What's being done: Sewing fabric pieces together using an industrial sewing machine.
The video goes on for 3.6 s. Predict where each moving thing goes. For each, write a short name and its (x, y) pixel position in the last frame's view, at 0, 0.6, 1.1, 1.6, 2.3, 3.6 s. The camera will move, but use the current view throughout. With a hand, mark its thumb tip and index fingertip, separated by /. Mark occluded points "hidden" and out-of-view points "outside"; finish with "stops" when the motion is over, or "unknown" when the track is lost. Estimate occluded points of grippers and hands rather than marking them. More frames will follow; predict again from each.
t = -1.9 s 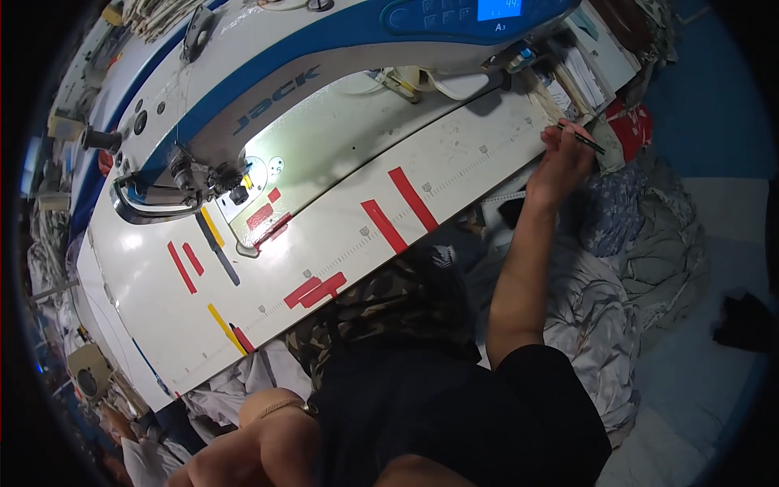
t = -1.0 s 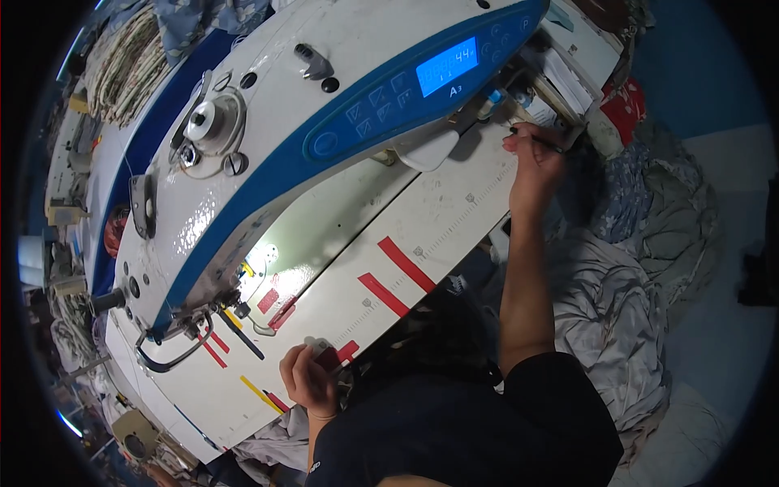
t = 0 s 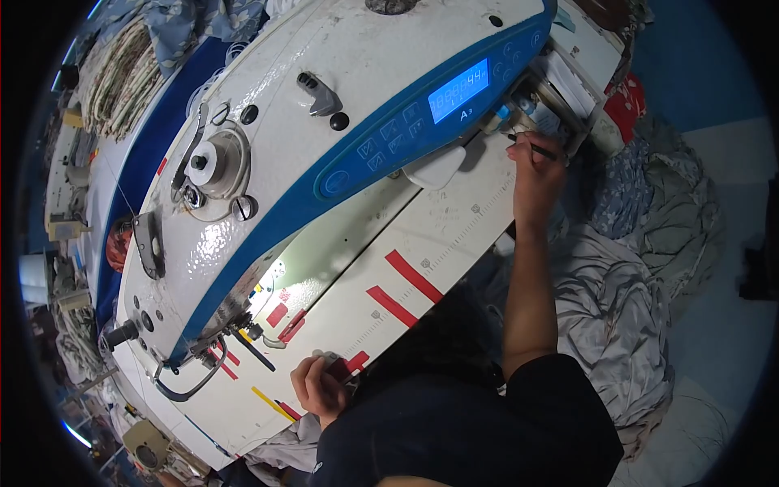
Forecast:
black pen: (534, 147) (533, 149) (535, 147) (533, 145) (576, 155) hidden
right hand: (519, 139)/(524, 137) (516, 141)/(523, 139) (517, 140)/(520, 137) (518, 139)/(521, 137) (554, 136)/(556, 129) (487, 283)/(480, 270)

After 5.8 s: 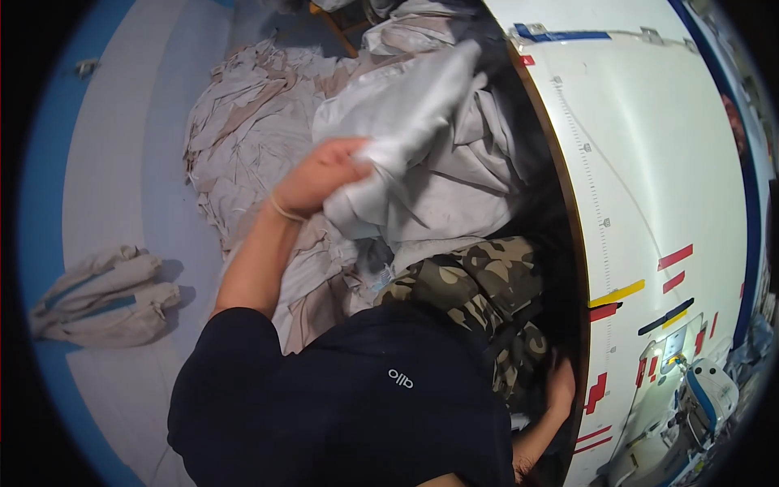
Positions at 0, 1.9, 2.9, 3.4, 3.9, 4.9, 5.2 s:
white and beige floral fabric cover: (408, 152) (446, 213) (459, 256) (495, 273) (544, 224) (507, 281) (507, 278)
left hand: (372, 169)/(394, 157) (444, 189)/(465, 176) (411, 310)/(421, 293) (418, 260)/(437, 241) outside (549, 261)/(570, 256) (544, 262)/(568, 253)
right hand: (555, 353)/(555, 352) (551, 264)/(552, 244) (515, 325)/(519, 286) (572, 427)/(609, 398) outside (546, 387)/(551, 383) (553, 387)/(561, 381)

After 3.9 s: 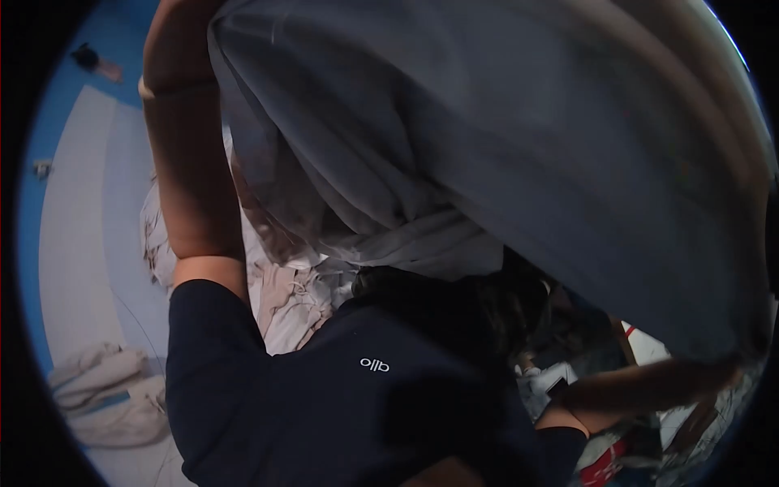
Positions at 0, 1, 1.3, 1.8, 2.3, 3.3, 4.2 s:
white and beige floral fabric cover: (463, 152) (482, 234) (481, 231) (492, 232) (475, 223) (511, 243) (510, 243)
left hand: outside (496, 197)/(513, 184) (493, 200)/(511, 185) (499, 188)/(514, 179) (476, 139)/(485, 139) (519, 232)/(546, 228) (521, 249)/(529, 240)
right hand: (730, 341)/(733, 335) (569, 311)/(572, 308) (576, 307)/(581, 300) (585, 305)/(585, 300) (589, 310)/(588, 306) (582, 328)/(584, 322) (565, 317)/(571, 312)

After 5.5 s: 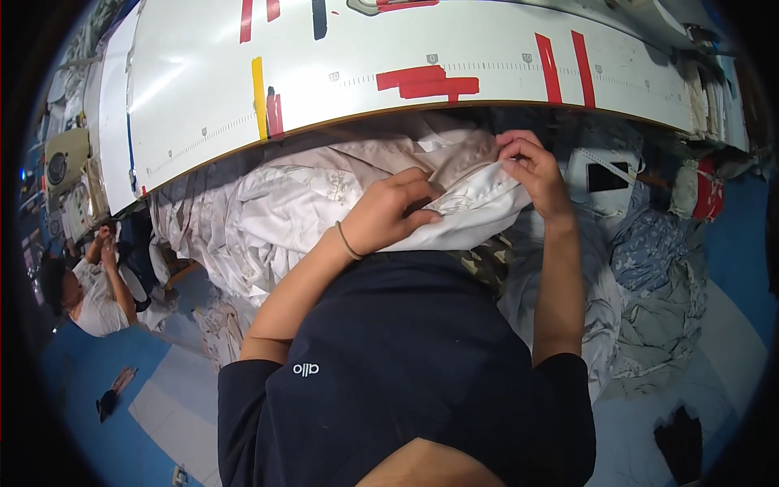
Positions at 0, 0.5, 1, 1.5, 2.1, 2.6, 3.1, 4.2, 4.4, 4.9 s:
white and beige floral fabric cover: (383, 195) (383, 189) (396, 190) (412, 196) (411, 197) (412, 196) (393, 222) (245, 215) (328, 229) (382, 230)
left hand: (435, 215)/(435, 198) (433, 221)/(423, 214) (422, 214)/(414, 207) (403, 212)/(377, 196) (371, 212)/(332, 198) (368, 210)/(333, 197) (384, 223)/(358, 204) (46, 265)/(45, 228) (123, 269)/(128, 251) (270, 223)/(260, 223)
right hand: (503, 164)/(503, 161) (501, 173)/(500, 171) (525, 205)/(528, 199) (543, 166)/(550, 161) (547, 154)/(551, 151) (541, 151)/(553, 140) (580, 139)/(584, 137) (732, 127)/(730, 105) (745, 184)/(742, 164) (649, 184)/(649, 176)

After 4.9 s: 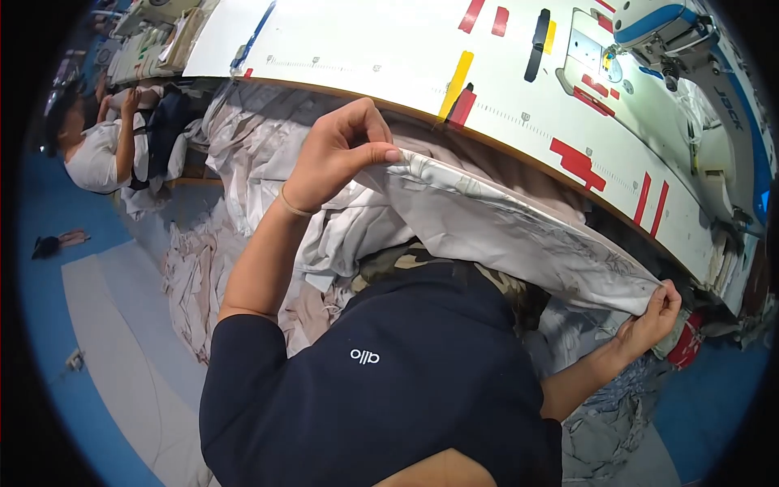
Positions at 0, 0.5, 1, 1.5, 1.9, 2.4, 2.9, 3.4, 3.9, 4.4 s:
white and beige floral fabric cover: (475, 225) (513, 194) (533, 157) (536, 144) (497, 152) (489, 176) (494, 178) (508, 162) (525, 153) (536, 144)
left hand: (401, 156)/(386, 150) (389, 114)/(388, 105) (380, 58)/(382, 55) (380, 69)/(378, 61) (411, 77)/(413, 68) (432, 96)/(429, 95) (434, 102)/(434, 97) (476, 92)/(477, 89) (551, 84)/(545, 81) (554, 73)/(546, 70)
right hand: (662, 289)/(664, 284) (652, 260)/(654, 257) (639, 188)/(645, 190) (628, 182)/(645, 191) (645, 211)/(656, 223) (647, 218)/(654, 232) (649, 217)/(656, 231) (639, 170)/(641, 158) (582, 107)/(580, 123) (593, 100)/(594, 110)

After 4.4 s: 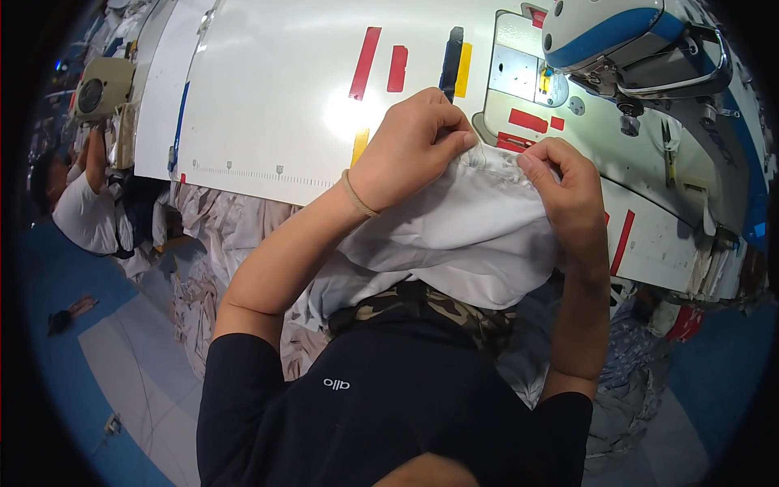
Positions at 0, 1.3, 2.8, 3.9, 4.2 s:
white and beige floral fabric cover: (456, 231) (498, 190) (510, 200) (496, 194) (501, 191)
left hand: (471, 140)/(463, 135) (514, 72)/(504, 65) (517, 137)/(516, 121) (508, 127)/(521, 104) (514, 148)/(537, 103)
right hand: (524, 158)/(528, 167) (575, 137)/(606, 106) (596, 138)/(589, 112) (598, 289)/(603, 260) (605, 182)/(611, 155)

